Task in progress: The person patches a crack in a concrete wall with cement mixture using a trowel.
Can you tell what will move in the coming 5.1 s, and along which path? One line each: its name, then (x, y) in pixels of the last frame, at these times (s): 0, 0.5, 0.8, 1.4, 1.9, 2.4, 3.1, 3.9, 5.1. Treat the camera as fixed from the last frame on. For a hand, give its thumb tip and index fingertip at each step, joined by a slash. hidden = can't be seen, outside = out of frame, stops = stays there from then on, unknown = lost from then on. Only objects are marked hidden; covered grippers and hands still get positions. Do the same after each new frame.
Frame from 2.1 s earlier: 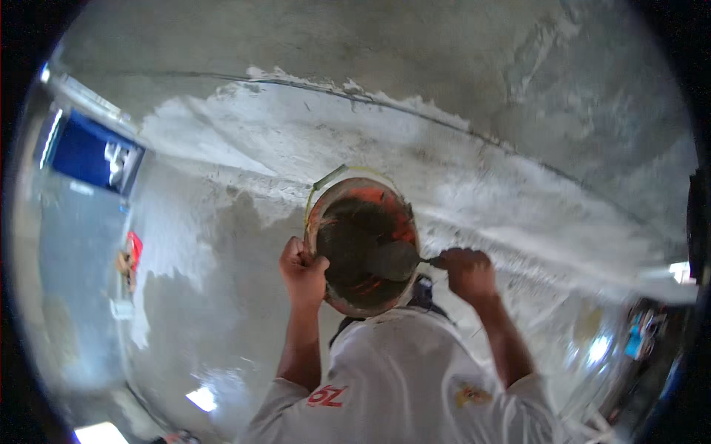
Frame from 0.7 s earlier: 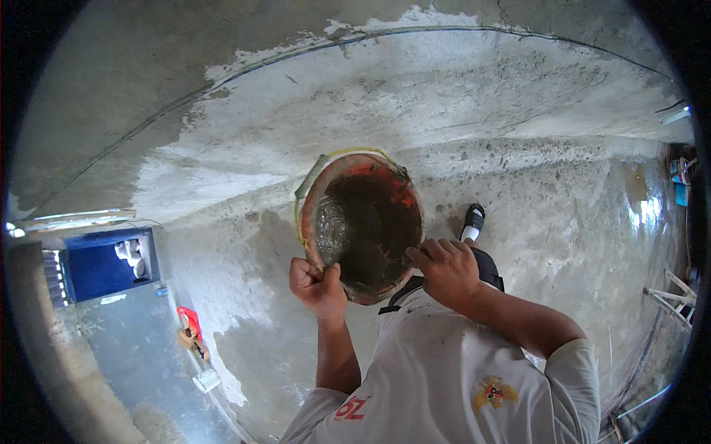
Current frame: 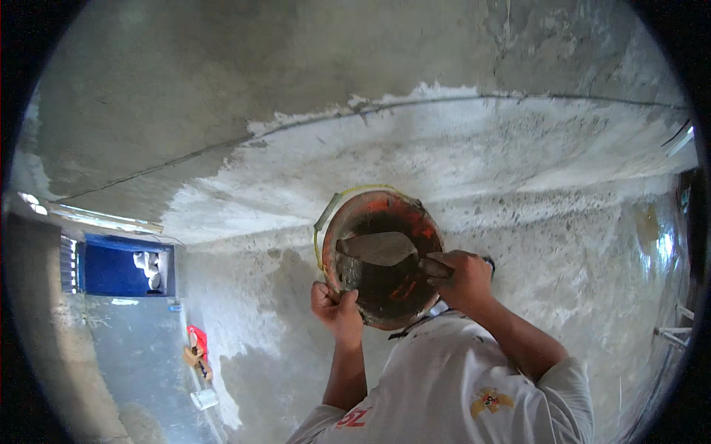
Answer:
orange cement bucket: (382, 259) (420, 229) (445, 207) (440, 208) (435, 222) (442, 228) (444, 235) (447, 226) (389, 309)
pointed metal trowel: (391, 251) (512, 172) (538, 132) (534, 107) (553, 93) (555, 92) (564, 94) (537, 181) (431, 312)
left hand: (352, 292)/(333, 302) (386, 251)/(368, 259) (414, 235)/(399, 244) (416, 238)/(404, 250) (416, 251)/(403, 263) (422, 260)/(411, 271) (423, 266)/(412, 277) (418, 258)/(404, 265) (358, 317)/(345, 325)
right hand: (435, 278)/(433, 258) (538, 215)/(545, 191) (567, 168)/(569, 148) (562, 146)/(560, 133) (588, 121)/(585, 114) (591, 113)/(587, 101) (598, 111)/(597, 103) (565, 205)/(565, 193) (458, 343)/(467, 329)

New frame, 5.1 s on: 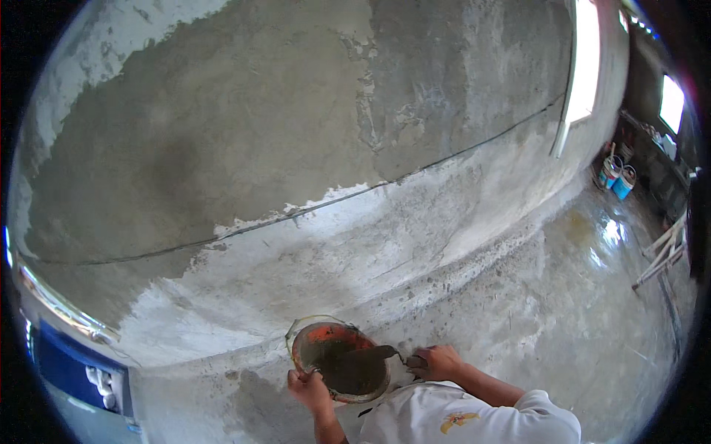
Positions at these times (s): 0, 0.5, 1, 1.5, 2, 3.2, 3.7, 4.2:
orange cement bucket: (341, 361) (322, 363) (311, 336) (298, 325) (277, 317) (293, 316) (280, 305) (270, 314)
pointed metal trowel: (379, 355) (372, 330) (408, 197) (386, 186) (377, 205) (348, 286) (330, 306) (311, 321)
left hand: (316, 374)/(307, 381) (296, 378)/(288, 384) (284, 353)/(273, 352) (268, 341)/(258, 341) (247, 324)/(245, 330) (270, 329)/(260, 330) (263, 324)/(250, 326) (249, 335)/(237, 339)
right hand: (414, 372)/(418, 360) (400, 353)/(403, 350) (385, 225)/(392, 228) (361, 211)/(366, 214) (350, 237)/(357, 236) (379, 290)/(380, 279) (347, 305)/(346, 295) (332, 320)/(329, 312)

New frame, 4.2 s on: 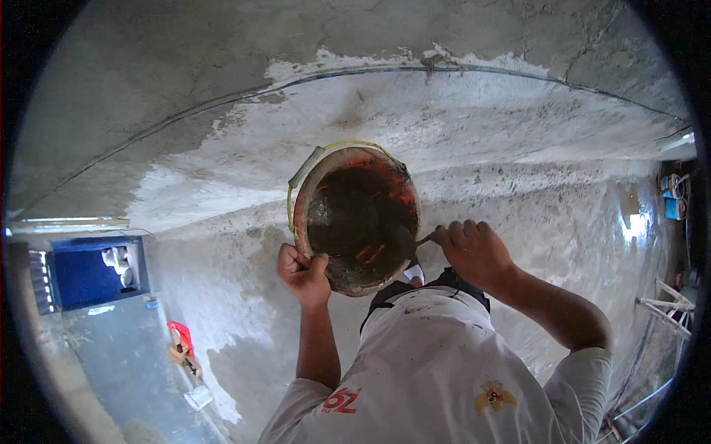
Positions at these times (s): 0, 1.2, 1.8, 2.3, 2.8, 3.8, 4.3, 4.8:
orange cement bucket: (357, 221) (395, 227) (384, 235) (376, 227) (407, 200) (496, 174) (486, 183) (466, 189)
pointed metal trowel: (420, 241) (380, 213) (390, 256) (381, 232) (462, 197) (537, 88) (546, 71) (529, 63)
left hand: (320, 255)/(303, 264) (346, 246)/(325, 247) (342, 251)/(322, 256) (334, 241)/(314, 248) (365, 215)/(342, 224) (472, 201)/(465, 216) (461, 208)/(454, 217) (444, 218)/(437, 227)
right hand: (451, 248)/(450, 236) (412, 224)/(410, 212) (420, 240)/(418, 234) (432, 241)/(427, 224) (500, 230)/(501, 209) (568, 125)/(564, 112) (581, 103)/(576, 104) (571, 87)/(565, 85)

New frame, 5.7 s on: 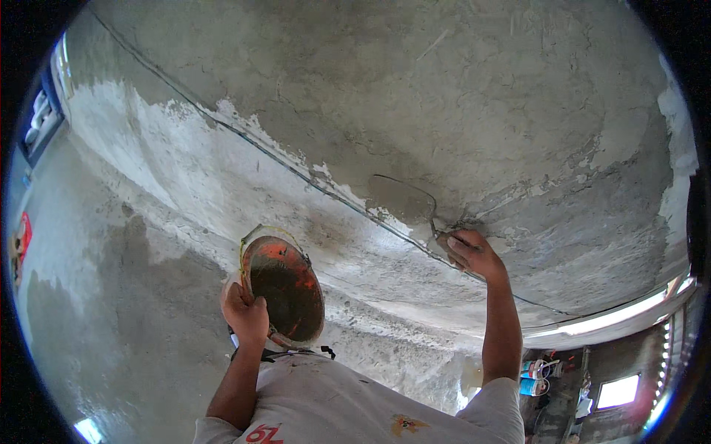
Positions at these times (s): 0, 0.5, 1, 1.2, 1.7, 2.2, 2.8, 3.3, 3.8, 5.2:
orange cement bucket: (283, 289) (281, 291) (280, 297) (280, 297) (281, 296) (281, 295) (284, 292) (290, 293) (306, 305) (275, 324)
pointed metal trowel: (413, 206) (413, 210) (406, 224) (405, 228) (415, 232) (430, 255) (431, 250) (393, 302) (335, 313) (346, 285)
left hand: (253, 303)/(241, 306) (252, 305)/(243, 308) (252, 309)/(242, 312) (251, 308)/(241, 311) (254, 309)/(243, 311) (253, 307)/(242, 310) (255, 304)/(244, 305) (256, 300)/(246, 302) (267, 316)/(258, 319) (238, 328)/(224, 327)
right hand: (449, 240)/(440, 244) (447, 244)/(446, 254) (440, 251)/(439, 261) (438, 254)/(435, 261) (449, 264)/(450, 269) (459, 283)/(459, 278) (455, 276)/(454, 271) (416, 333)/(422, 324) (348, 320)/(348, 316) (339, 318)/(342, 322)

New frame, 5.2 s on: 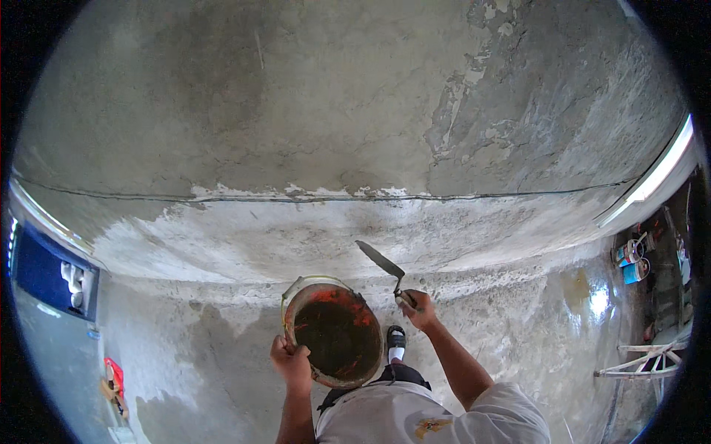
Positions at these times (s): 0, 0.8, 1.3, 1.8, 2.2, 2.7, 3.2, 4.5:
orange cement bucket: (333, 334) (323, 337) (326, 335) (322, 335) (324, 335) (324, 335) (324, 334) (303, 317)
pointed metal trowel: (389, 269) (404, 207) (409, 186) (412, 185) (450, 188) (450, 185) (429, 184) (371, 277)
left hand: (304, 350)/(290, 354) (300, 356)/(288, 361) (303, 353)/(292, 358) (301, 353)/(289, 359) (304, 355)/(293, 361) (304, 355)/(292, 360) (304, 355)/(292, 358) (278, 332)/(266, 336)
right hand: (395, 302)/(402, 303) (441, 237)/(446, 226) (450, 209)/(459, 199) (453, 207)/(461, 196) (481, 211)/(487, 201) (476, 212)/(485, 203) (460, 206)/(465, 195) (397, 313)/(403, 303)

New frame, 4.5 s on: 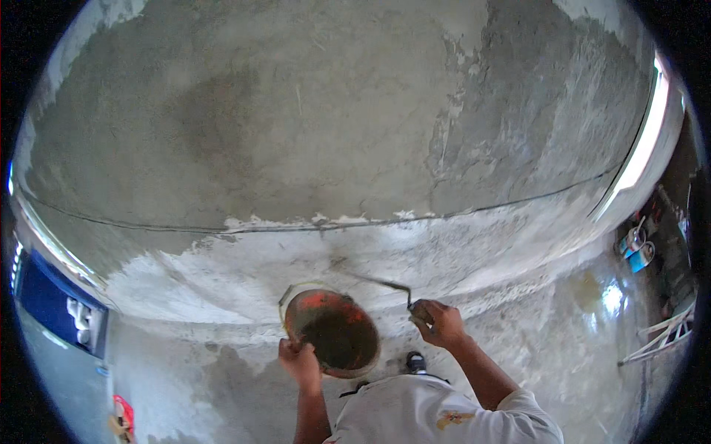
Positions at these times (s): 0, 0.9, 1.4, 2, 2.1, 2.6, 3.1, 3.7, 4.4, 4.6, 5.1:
orange cement bucket: (331, 332) (332, 344) (328, 335) (346, 308) (347, 310) (351, 324) (343, 331) (343, 336) stops
pointed metal trowel: (391, 287) (335, 351) (361, 319) (436, 237) (439, 227) (443, 210) (430, 207) (449, 202) (458, 208) (441, 203) (460, 204)
left hand: (308, 348)/(297, 352) (304, 352)/(287, 352) (295, 342)/(278, 343) (319, 325)/(305, 331) (322, 328)/(306, 334) (328, 344)/(316, 352) (322, 353)/(312, 359) (322, 357)/(311, 364) (323, 362)/(312, 370) (324, 359)/(314, 366) (323, 356)/(313, 362)
right hand: (418, 316)/(422, 307) (356, 359)/(353, 351) (405, 337)/(403, 325) (461, 262)/(462, 251) (465, 251)/(466, 243) (470, 230)/(472, 225) (461, 223)/(461, 215) (479, 216)/(479, 209) (488, 222)/(489, 215) (476, 214)/(476, 206) (492, 224)/(492, 216)

